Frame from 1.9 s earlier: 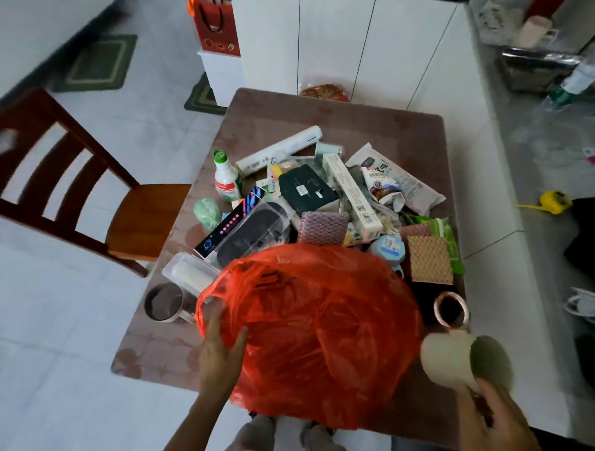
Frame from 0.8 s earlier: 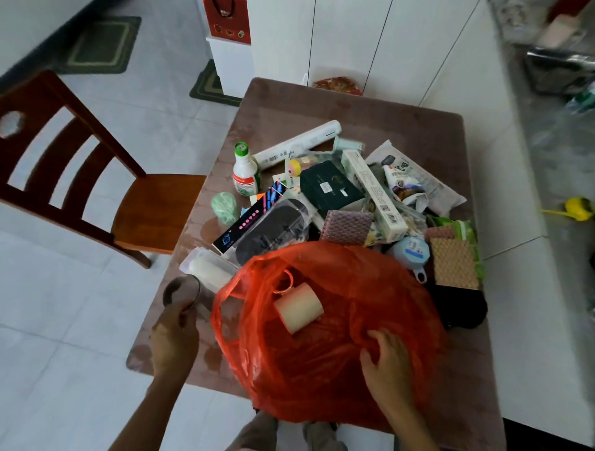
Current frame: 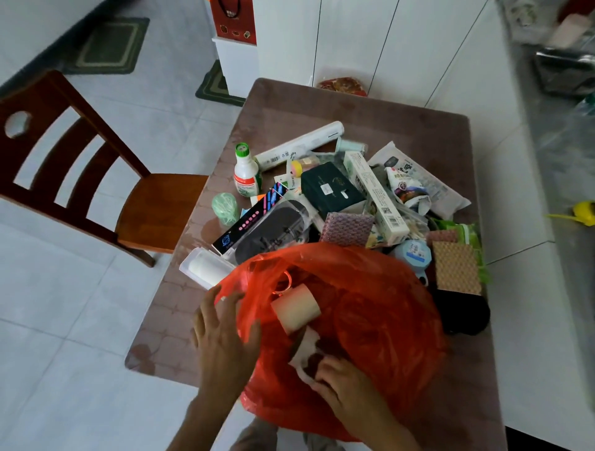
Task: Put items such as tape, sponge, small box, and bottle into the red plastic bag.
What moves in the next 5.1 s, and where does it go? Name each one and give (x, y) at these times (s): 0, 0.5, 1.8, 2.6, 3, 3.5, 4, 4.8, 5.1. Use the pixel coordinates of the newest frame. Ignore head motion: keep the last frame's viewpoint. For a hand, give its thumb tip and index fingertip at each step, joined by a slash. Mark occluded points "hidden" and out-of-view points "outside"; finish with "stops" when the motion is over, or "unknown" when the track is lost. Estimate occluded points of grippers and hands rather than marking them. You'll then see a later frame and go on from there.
red plastic bag: (335, 335) (326, 334) (328, 329) (344, 342) (333, 340) (328, 333) (333, 337) (345, 341) (347, 344)
smoky translucent mug: (311, 356) (289, 349) stops
tan sponge: (457, 268) (456, 265) hidden hidden hidden (325, 292) stops
black container with pink label: (462, 312) (462, 312) (462, 312) (463, 308) (420, 318) (391, 291) (385, 305) (386, 298) (386, 298)
light blue octagonal cup: (413, 257) (413, 257) (413, 257) (413, 257) (413, 257) (413, 257) (413, 257) (433, 245) (367, 317)
left hand: (265, 322)/(244, 295) (254, 338)/(248, 310) (336, 327)/(346, 300) (351, 322)/(361, 301) (337, 274)/(352, 264) (311, 318)/(315, 303) (358, 324)/(370, 286) (319, 373)/(323, 360) (309, 363)/(315, 335)
right hand: (308, 392)/(314, 391) (426, 291)/(442, 275) (347, 334)/(349, 316) (447, 314)/(469, 287) (403, 313)/(418, 294) (388, 280)/(416, 273) (398, 297)/(414, 284) (425, 245)/(462, 232) (355, 329)/(386, 297)

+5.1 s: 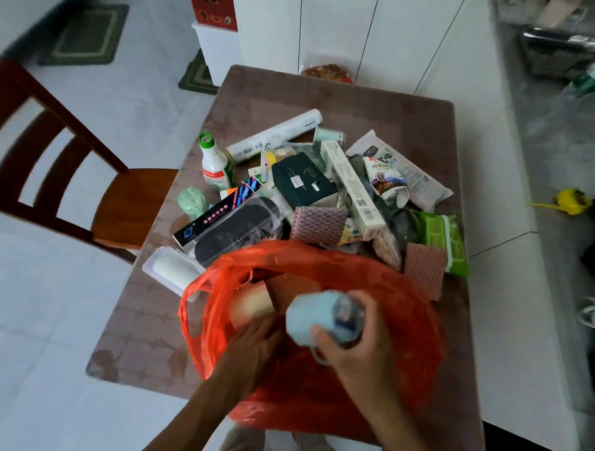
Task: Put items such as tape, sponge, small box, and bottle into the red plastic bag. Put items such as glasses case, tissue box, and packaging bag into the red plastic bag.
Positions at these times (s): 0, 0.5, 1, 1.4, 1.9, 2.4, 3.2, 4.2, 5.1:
red plastic bag: (316, 344) (304, 336) (284, 333) (282, 333) (282, 333) (282, 333) (282, 333) (301, 334) (294, 337)
light blue octagonal cup: (323, 319) (297, 327) stops
purple sponge: (319, 225) (313, 221) (315, 254) (295, 291) (288, 294) hidden hidden hidden hidden
packaged black eye mask: (232, 230) (232, 230) (232, 230) (239, 223) (271, 247) (354, 254) (393, 263) (356, 298) (347, 301)
packaged black eye mask: hidden hidden hidden hidden hidden (285, 265) (301, 283) (286, 304) (286, 304)
lint roller with clear cover: (174, 272) (174, 272) (174, 272) (174, 272) (174, 272) (174, 272) (174, 272) (174, 272) (187, 323)
left hand: (277, 365)/(285, 335) (269, 374)/(279, 340) (240, 311)/(247, 302) (222, 245)/(199, 234) (255, 281)/(252, 264) (286, 294)/(270, 255) (287, 311)/(299, 281) (224, 290)/(234, 272) (213, 348)/(205, 286)
right hand: (315, 331)/(349, 296) (306, 238)/(320, 211) (328, 257)/(329, 248) (292, 302)/(303, 306) (265, 255)/(271, 232) (362, 252)/(365, 235) (397, 275)/(413, 248) (290, 312)/(293, 276) (329, 301)/(321, 286)

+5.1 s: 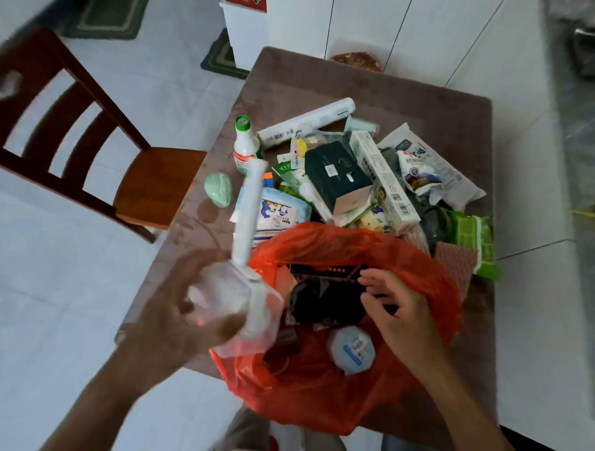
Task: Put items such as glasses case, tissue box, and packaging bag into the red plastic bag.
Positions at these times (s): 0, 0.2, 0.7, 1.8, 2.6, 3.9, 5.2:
red plastic bag: (339, 330) (339, 330) (339, 330) (331, 323) (315, 322) (315, 322) (322, 319)
light blue octagonal cup: (351, 350) (351, 350) (382, 366) (366, 366) stops
lint roller with clear cover: (237, 307) (321, 357) (317, 335) (315, 342) stops
pink sponge: (455, 267) (455, 267) (455, 267) (482, 264) hidden (367, 319) (367, 319)
blue and white striped sponge: (255, 241) (255, 241) (255, 241) (255, 241) (332, 308) (326, 295) (330, 305)
blue and white wipes pack: (276, 211) (276, 211) (276, 211) (276, 211) (276, 211) (268, 220) (346, 268)
left hand: (262, 334)/(252, 271) (334, 370)/(323, 326) (345, 360)/(323, 325) (274, 255)/(272, 244) (313, 300)/(310, 285) (264, 221)/(254, 213) (281, 254)/(290, 236)
right hand: (364, 295)/(358, 280) (357, 332)/(349, 316) (381, 343)/(381, 324) (470, 289)/(487, 282) (353, 305)/(363, 272) (322, 322)/(323, 290) (340, 291)/(346, 270)

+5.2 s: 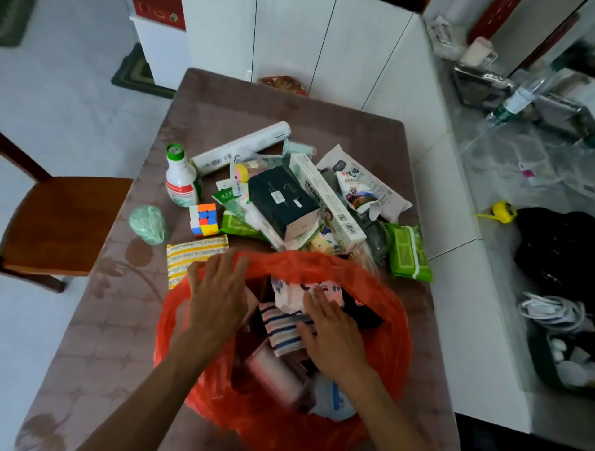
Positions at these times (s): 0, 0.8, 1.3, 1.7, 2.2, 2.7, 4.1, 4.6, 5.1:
red plastic bag: (288, 353) (282, 352) (282, 359) (296, 346) (302, 343) (310, 340) (304, 346) (311, 345) (304, 339)
long white carton: (327, 201) (385, 204) (299, 311) (292, 312) (321, 311) stops
green wipes pack with white strip: (406, 251) (406, 251) (406, 251) (406, 251) (406, 251) (411, 252) (410, 264) (407, 264) (276, 328)
left hand: (237, 292)/(245, 270) (255, 290)/(256, 295) (213, 302)/(228, 282) (202, 318)/(237, 272) (261, 306)/(257, 292) (230, 304)/(230, 297) (228, 356)/(238, 293) (222, 341)/(238, 281) (233, 333)/(249, 282)
right hand: (304, 320)/(305, 296) (370, 276)/(382, 259) (332, 339)/(329, 301) (326, 341)/(312, 312) (398, 271)/(402, 260) (409, 256)/(425, 253) (389, 279)/(425, 276) (382, 298)/(402, 258) (313, 289)/(320, 268)

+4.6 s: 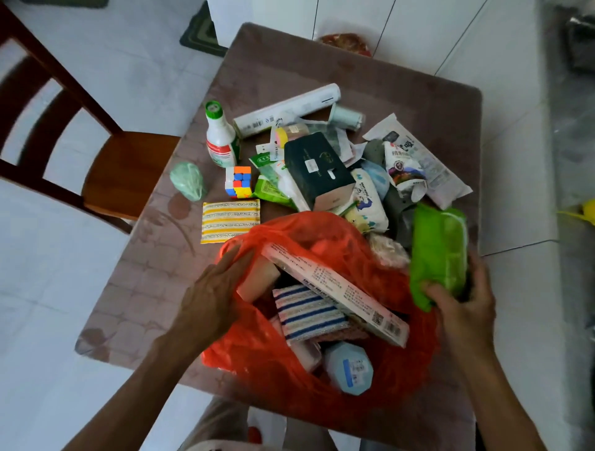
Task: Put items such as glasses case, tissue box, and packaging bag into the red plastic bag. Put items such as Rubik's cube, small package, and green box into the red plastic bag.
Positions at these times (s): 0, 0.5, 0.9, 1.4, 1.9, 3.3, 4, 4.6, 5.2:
red plastic bag: (321, 321) (314, 314) (308, 317) (312, 308) (308, 300) (296, 296) (308, 300) (329, 308) (346, 315)
green wipes pack with white strip: (439, 255) (282, 295) (295, 304) (292, 291) stops
clear bag of cotton swabs: (389, 251) (389, 251) (398, 236) (261, 339) (254, 301) (292, 332) (292, 332) hidden hidden
dark green box: (319, 171) (319, 171) (319, 171) (319, 171) (319, 171) (256, 255) (236, 247) (237, 254) (276, 278)
left hand: (234, 301)/(254, 247) (243, 296)/(264, 249) (291, 318)/(281, 275) (195, 318)/(217, 267) (207, 314)/(220, 258) (220, 274)/(247, 225) (261, 291)/(274, 249) (266, 299)/(282, 259) (198, 224)/(198, 217)
right hand: (403, 288)/(435, 248) (328, 266)/(340, 246) (428, 247)/(423, 234) (288, 348)/(277, 335) (257, 324)/(253, 302) (306, 261)/(295, 233) (423, 323)/(417, 329) (510, 351)/(498, 340) (520, 275)/(549, 277)

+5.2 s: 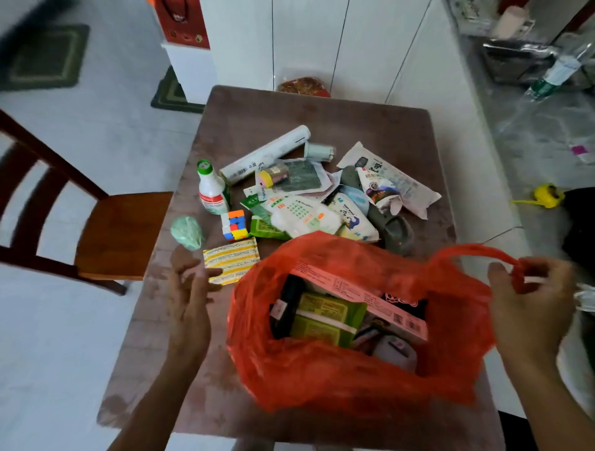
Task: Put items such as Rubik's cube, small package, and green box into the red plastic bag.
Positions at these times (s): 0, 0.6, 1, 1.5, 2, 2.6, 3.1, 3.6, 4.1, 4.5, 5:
red plastic bag: (358, 325) (364, 318) (364, 318) (364, 318) (364, 318) (364, 318) (364, 318) (340, 314) (350, 325) (350, 306) (367, 307)
yellow and white striped sponge: (232, 260) (233, 276) (331, 258) (331, 265) (349, 267) stops
Rubik's cube: (234, 224) (234, 224) (234, 224) (232, 222) (229, 241) (386, 274) (380, 276) (389, 282) stops
pale green ball of twine: (187, 232) (187, 232) (187, 232) (187, 232) (187, 232) (187, 232) (185, 232) (314, 283) (382, 339) (389, 322) (389, 322)
small green packet: (267, 228) (267, 228) (267, 228) (267, 228) (267, 228) (267, 228) (267, 228) (267, 228) (267, 228) (278, 225) (295, 220)
white packet with green header: (299, 215) (299, 215) (299, 215) (299, 215) (299, 215) (299, 215) (299, 215) (299, 215) (299, 215) (299, 215) (316, 191)
left hand: (212, 270)/(210, 263) (231, 284)/(214, 272) (319, 266)/(303, 255) (236, 245)/(230, 214) (239, 248)/(223, 234) (246, 248)/(247, 235) (202, 243)/(186, 221) (331, 310)/(323, 272) (372, 340)/(369, 295) (286, 226)/(287, 197) (300, 196)/(299, 194)
right hand: (491, 262)/(512, 259) (378, 299)/(375, 274) (386, 236)/(386, 221) (329, 307)/(316, 286) (372, 281)/(364, 271) (372, 282)/(392, 262) (388, 278)/(391, 255) (446, 259)/(452, 258) (435, 260)/(462, 229) (379, 277)/(379, 242) (459, 233)/(451, 239)

